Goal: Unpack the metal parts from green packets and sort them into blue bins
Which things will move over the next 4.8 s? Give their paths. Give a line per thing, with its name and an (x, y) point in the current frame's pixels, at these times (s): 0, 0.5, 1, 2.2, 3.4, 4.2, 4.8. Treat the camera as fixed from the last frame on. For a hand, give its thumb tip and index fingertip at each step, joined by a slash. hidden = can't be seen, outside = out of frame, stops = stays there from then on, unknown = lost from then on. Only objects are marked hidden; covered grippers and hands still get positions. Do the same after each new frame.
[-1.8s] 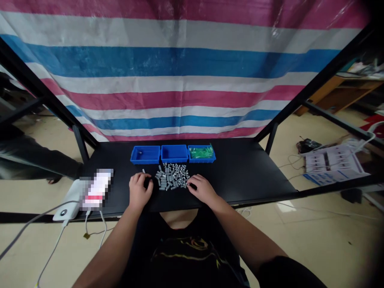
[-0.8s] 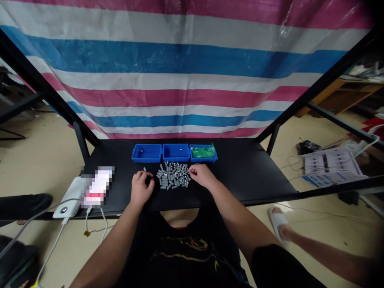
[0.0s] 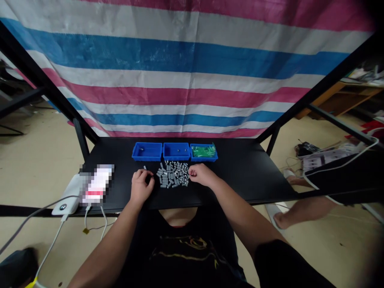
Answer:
left hand: (152, 177)/(153, 175) (152, 177)/(153, 176) (152, 177)/(153, 176) (152, 177)/(153, 176) (152, 177)/(153, 176) (153, 174)/(155, 169) (165, 159)/(166, 155)
right hand: (189, 175)/(189, 175) (190, 173)/(187, 172) (190, 163)/(187, 163) (187, 168)/(187, 166) (188, 167)/(186, 165) (188, 173)/(185, 171) (192, 179)/(188, 178)

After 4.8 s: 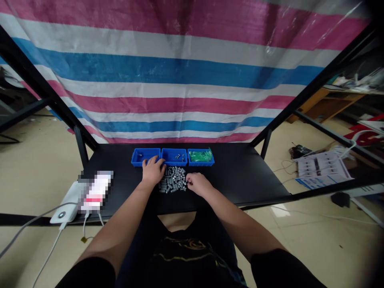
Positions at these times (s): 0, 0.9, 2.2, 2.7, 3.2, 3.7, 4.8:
left hand: (164, 165)/(165, 161) (154, 186)/(155, 181) (153, 186)/(155, 184) stops
right hand: (190, 184)/(187, 183) (187, 183)/(185, 184) (185, 166)/(185, 162) (185, 188)/(185, 186) (184, 183)/(184, 182) (186, 167)/(186, 166) (184, 182)/(183, 183)

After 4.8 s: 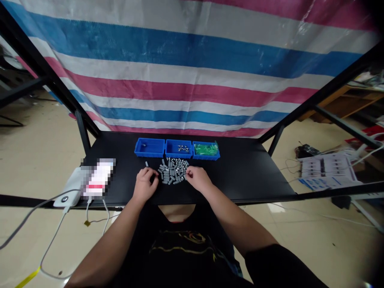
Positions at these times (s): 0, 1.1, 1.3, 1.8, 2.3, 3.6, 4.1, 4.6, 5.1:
gray metal sleeve: (146, 164) (146, 164) (146, 164) (147, 158) (148, 152) hidden hidden hidden hidden
gray metal sleeve: hidden hidden hidden hidden hidden hidden hidden (158, 169) (151, 175)
left hand: (156, 176)/(158, 176) (156, 177)/(158, 176) (157, 177)/(159, 176) (153, 168)/(151, 164) (149, 155)/(149, 149) (161, 171)/(164, 167) (153, 157)/(151, 155) (156, 173)/(157, 169) (152, 175)/(149, 176)

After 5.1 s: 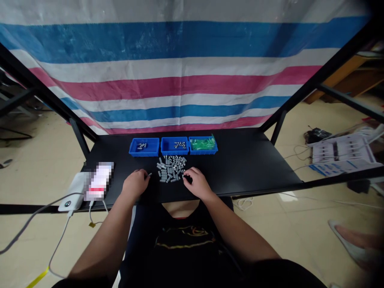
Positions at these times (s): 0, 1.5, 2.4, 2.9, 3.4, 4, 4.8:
left hand: (149, 175)/(147, 176) (143, 161)/(144, 156) (143, 151)/(141, 147) (149, 174)/(151, 173) (151, 176)/(154, 176) (149, 154)/(149, 149) (159, 182)/(162, 181)
right hand: (186, 178)/(184, 176) (184, 178)/(182, 177) (184, 178)/(182, 177) (184, 177)/(183, 178) (186, 166)/(187, 160) (193, 172)/(190, 173) (186, 174)/(183, 171)

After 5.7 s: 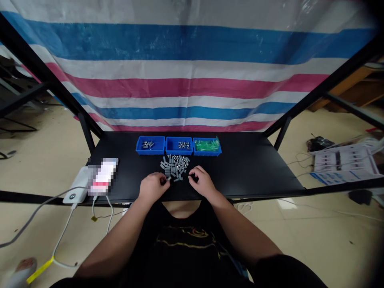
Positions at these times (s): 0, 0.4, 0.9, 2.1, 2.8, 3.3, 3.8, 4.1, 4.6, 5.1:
left hand: (168, 178)/(165, 179) (154, 161)/(154, 158) (167, 179)/(168, 177) (164, 177)/(165, 174) (150, 147)/(149, 141) (169, 178)/(173, 175) (176, 171)/(177, 171) (152, 147)/(154, 141) (165, 174)/(168, 170) (158, 156)/(158, 155)
right hand: (191, 176)/(189, 175) (186, 175)/(185, 172) (189, 171)/(187, 172) (184, 170)/(185, 170) (186, 177)/(181, 172) (186, 176)/(182, 174) (186, 177)/(185, 173) (186, 171)/(184, 168) (188, 157)/(187, 156) (184, 178)/(181, 173)

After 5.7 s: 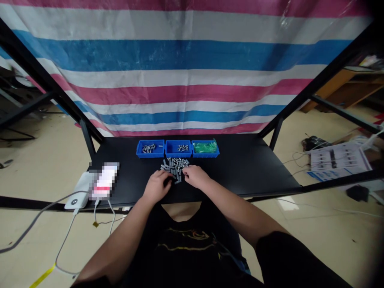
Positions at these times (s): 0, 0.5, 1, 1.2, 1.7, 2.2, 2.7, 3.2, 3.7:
left hand: (169, 179)/(172, 175) (170, 181)/(170, 181) (152, 150)/(153, 148) (159, 167)/(160, 165) (161, 171)/(164, 169) (152, 155)/(154, 152) (163, 171)/(165, 169) (166, 175)/(166, 174) (153, 150)/(153, 148)
right hand: (187, 175)/(186, 177) (188, 169)/(186, 167) (188, 172)/(185, 170) (188, 167)/(186, 167) (188, 171)/(188, 171) (186, 175)/(184, 172) (186, 173)/(185, 172) (185, 170)/(184, 169) (188, 167)/(187, 165)

